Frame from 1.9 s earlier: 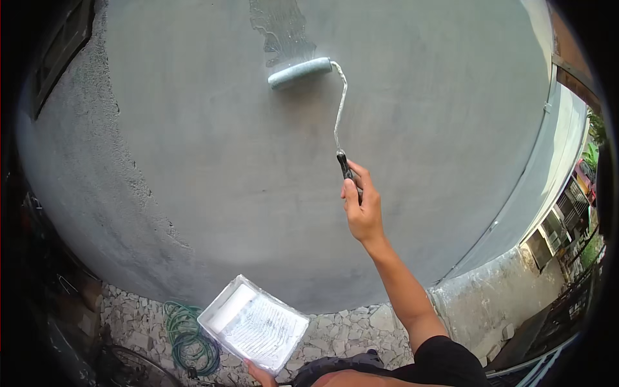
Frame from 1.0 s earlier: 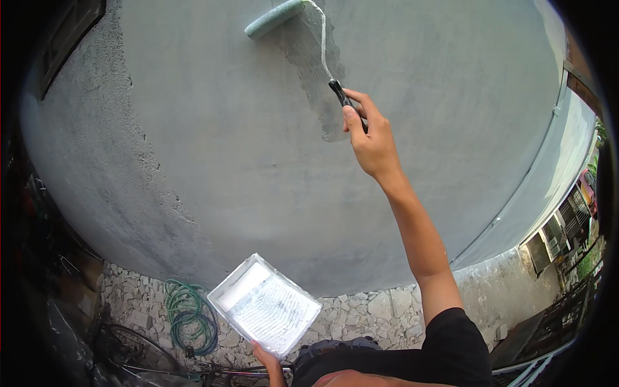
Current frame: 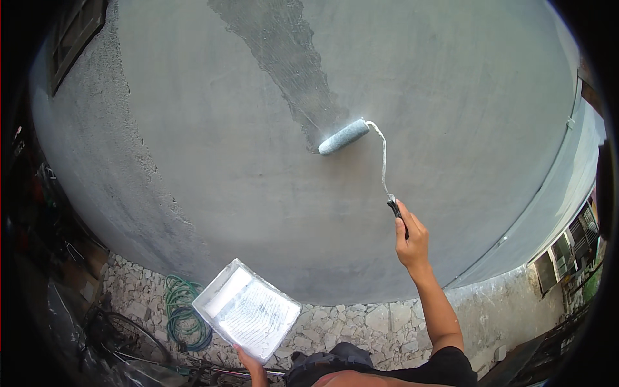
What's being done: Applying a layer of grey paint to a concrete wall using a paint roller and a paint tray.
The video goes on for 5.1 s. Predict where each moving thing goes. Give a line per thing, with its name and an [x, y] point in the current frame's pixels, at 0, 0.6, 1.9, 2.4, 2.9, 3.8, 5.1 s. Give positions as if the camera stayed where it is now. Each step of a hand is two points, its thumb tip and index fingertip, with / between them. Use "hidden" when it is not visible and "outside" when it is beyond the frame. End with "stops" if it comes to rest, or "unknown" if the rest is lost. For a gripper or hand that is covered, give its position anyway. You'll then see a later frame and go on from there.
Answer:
paint roller with black handle: [343, 136] [304, 192] [197, 151] [181, 78] [145, 54] [233, 205] [230, 201]
white plastic paint tray: [248, 311] [247, 312] [210, 306] [202, 291] [187, 297] stops
left hand: [232, 344]/[242, 336] [245, 350]/[253, 343] [207, 343]/[218, 339] [190, 328]/[204, 326] [173, 328]/[187, 325] stops
right hand: [399, 217]/[398, 199] [361, 252]/[359, 242] [228, 237]/[230, 225] [196, 187]/[201, 174] [165, 161]/[179, 150] [232, 274]/[234, 270] [233, 271]/[238, 265]

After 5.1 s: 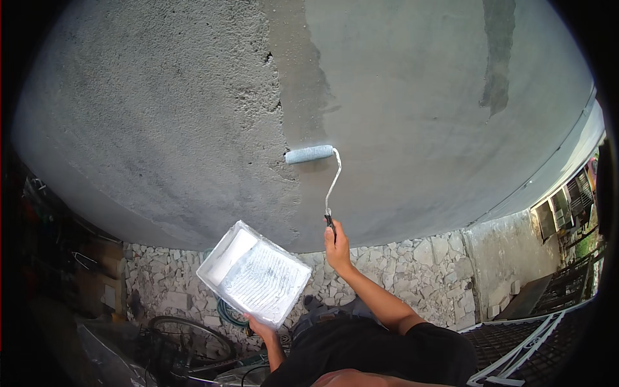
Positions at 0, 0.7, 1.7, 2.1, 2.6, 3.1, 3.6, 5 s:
paint roller with black handle: [309, 154] [314, 109] [317, 162] [317, 27] outside outside outside outside
right hand: [326, 228]/[326, 221] [320, 206]/[314, 200] [328, 233]/[323, 229] [328, 151]/[315, 147] outside [362, 84]/[343, 93] outside/[333, 0] outside

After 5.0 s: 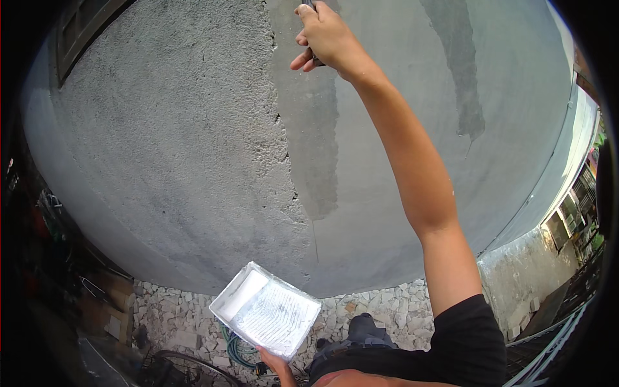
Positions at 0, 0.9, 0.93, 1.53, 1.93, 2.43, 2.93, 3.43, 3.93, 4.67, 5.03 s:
paint roller with black handle: [309, 4] [312, 40] [312, 42] [331, 220] [329, 208] [327, 184] [332, 246] [324, 272] [319, 258] [320, 266] [319, 235]
white plastic paint tray: [265, 311] [265, 310] [265, 311] [264, 310] [263, 315] [262, 312] [261, 314] [263, 316] [259, 325] [267, 315] [265, 319]
left hand: [254, 348]/[263, 340] [251, 347]/[258, 340] [252, 347]/[258, 340] [250, 347]/[259, 341] [250, 351]/[261, 344] [249, 348]/[259, 342] [249, 351]/[259, 344] [250, 354]/[258, 350] [249, 359]/[258, 356] [252, 349]/[259, 345] [253, 353]/[260, 349]
right hand: [304, 11]/[301, 23] [314, 65]/[310, 78] [318, 80]/[313, 92] [344, 276]/[341, 277] [339, 266]/[336, 269] [338, 252]/[336, 254] [341, 293]/[342, 294] [335, 305]/[335, 311] [329, 295]/[326, 303] [326, 293]/[324, 301] [329, 286]/[324, 292]

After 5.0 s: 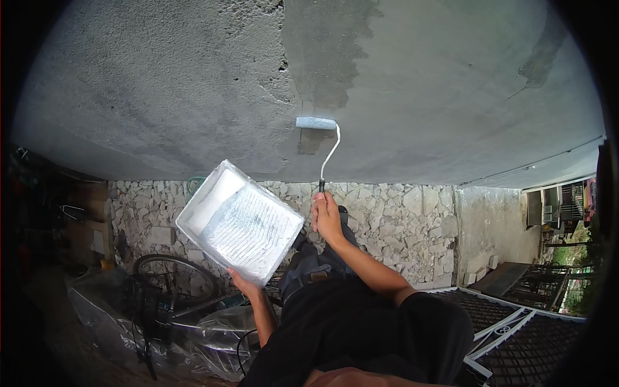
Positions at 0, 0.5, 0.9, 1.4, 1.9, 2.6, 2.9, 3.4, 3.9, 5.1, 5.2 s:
paint roller with black handle: [316, 123] [323, 83] [306, 146] [300, 132] [311, 83] [297, 79] [313, 135] [295, 124] [329, 136] [290, 146] [282, 145]
white plastic paint tray: [240, 223] [237, 221] [234, 226] [236, 224] [232, 223] [230, 227] [228, 232] [225, 231] [231, 229] stops
left hand: [227, 270]/[234, 260] [225, 269]/[233, 259] [225, 272]/[231, 261] [226, 271]/[233, 259] [223, 274]/[231, 261] [223, 277]/[231, 265] [221, 281]/[228, 270] [220, 281]/[226, 268] [227, 279]/[233, 267] [233, 282]/[237, 270] [233, 282]/[237, 269]
right hand: [320, 194]/[313, 199] [320, 172]/[316, 173] [312, 197]/[314, 200] [306, 192]/[302, 199] [313, 169]/[309, 173] [310, 163]/[308, 165] [321, 190]/[321, 190] [319, 185]/[322, 184] [367, 177]/[371, 173] [336, 163]/[340, 158] [329, 164]/[333, 159]

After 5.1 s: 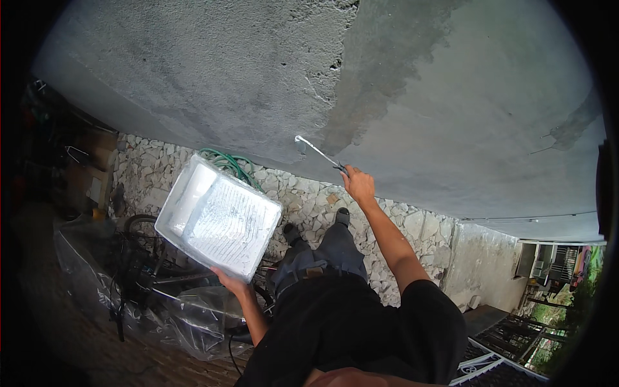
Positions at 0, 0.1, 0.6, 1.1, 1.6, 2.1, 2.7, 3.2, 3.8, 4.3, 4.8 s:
paint roller with black handle: [301, 144] [294, 141] [336, 151] [309, 146] [293, 144] [347, 160] [304, 150] [319, 156] [349, 163] [309, 142] [358, 156]
white plastic paint tray: [219, 218] [220, 217] [221, 221] [219, 220] [221, 217] [223, 215] stops
right hand: [344, 174]/[349, 169] [337, 173]/[342, 168] [373, 188]/[377, 183] [349, 181]/[354, 176] [332, 177]/[339, 175] [380, 196]/[385, 193] [342, 184]/[348, 182] [353, 194]/[359, 192] [376, 204]/[381, 203] [349, 185]/[354, 180] [384, 204]/[389, 201]

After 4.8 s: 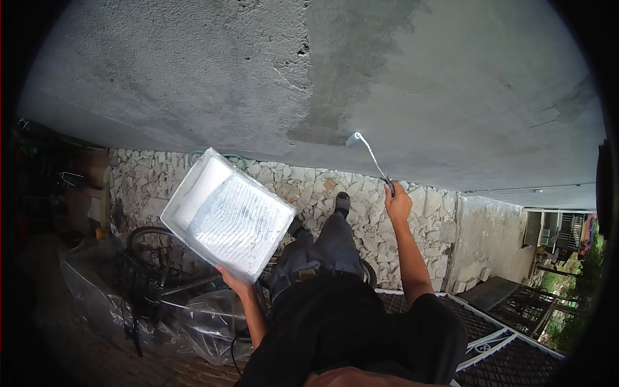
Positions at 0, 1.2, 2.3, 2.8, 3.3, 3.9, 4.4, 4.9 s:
paint roller with black handle: [353, 139] [341, 156] [351, 152] [238, 185] [224, 174] [228, 170] [238, 184] [227, 143]
white plastic paint tray: [228, 215] [229, 205] [237, 210] [244, 206] [246, 208] stops
left hand: [215, 266]/[224, 254] [208, 256]/[215, 246] [212, 256]/[222, 245] [223, 252]/[234, 242] [232, 255]/[242, 244] [233, 253]/[245, 242] [228, 252]/[240, 240] [228, 249]/[239, 238]
right hand: [385, 186]/[389, 182] [348, 203]/[351, 203] [352, 204]/[352, 205] [303, 233]/[304, 223] [270, 211]/[276, 207] [285, 224]/[289, 210] [294, 232]/[295, 219] [305, 223]/[304, 205]

